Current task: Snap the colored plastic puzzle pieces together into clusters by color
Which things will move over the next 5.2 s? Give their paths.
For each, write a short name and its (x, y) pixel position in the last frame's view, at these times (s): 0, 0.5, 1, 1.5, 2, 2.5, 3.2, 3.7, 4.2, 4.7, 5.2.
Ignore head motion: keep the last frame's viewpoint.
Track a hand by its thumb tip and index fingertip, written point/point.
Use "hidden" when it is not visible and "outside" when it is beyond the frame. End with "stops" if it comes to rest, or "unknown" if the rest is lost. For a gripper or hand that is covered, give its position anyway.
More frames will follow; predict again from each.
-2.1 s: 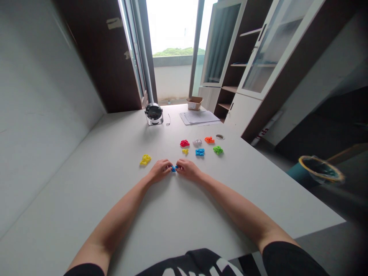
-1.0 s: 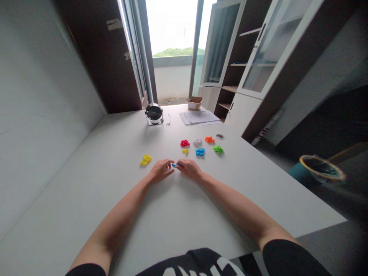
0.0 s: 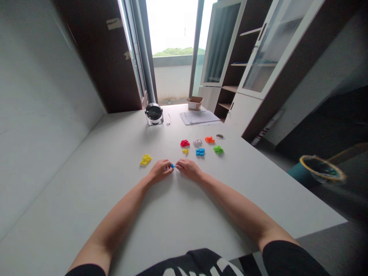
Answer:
left hand: (172, 169)/(171, 170) (171, 169)/(171, 169) (173, 168)/(171, 169) (173, 168)/(171, 169) (173, 168)/(171, 169) (173, 168)/(171, 169) (172, 168)/(171, 169) (172, 167)/(172, 169) (172, 167)/(171, 170) (172, 168)/(174, 165) (172, 169)/(174, 163)

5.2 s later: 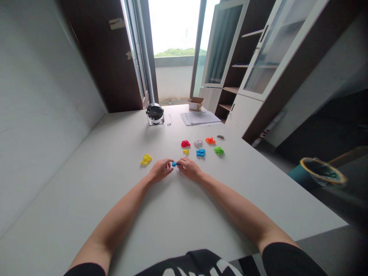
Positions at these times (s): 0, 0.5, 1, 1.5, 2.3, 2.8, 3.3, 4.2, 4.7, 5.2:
left hand: (172, 169)/(175, 163) (172, 169)/(175, 164) (172, 169)/(174, 167) (172, 170)/(174, 167) (173, 168)/(173, 169) stops

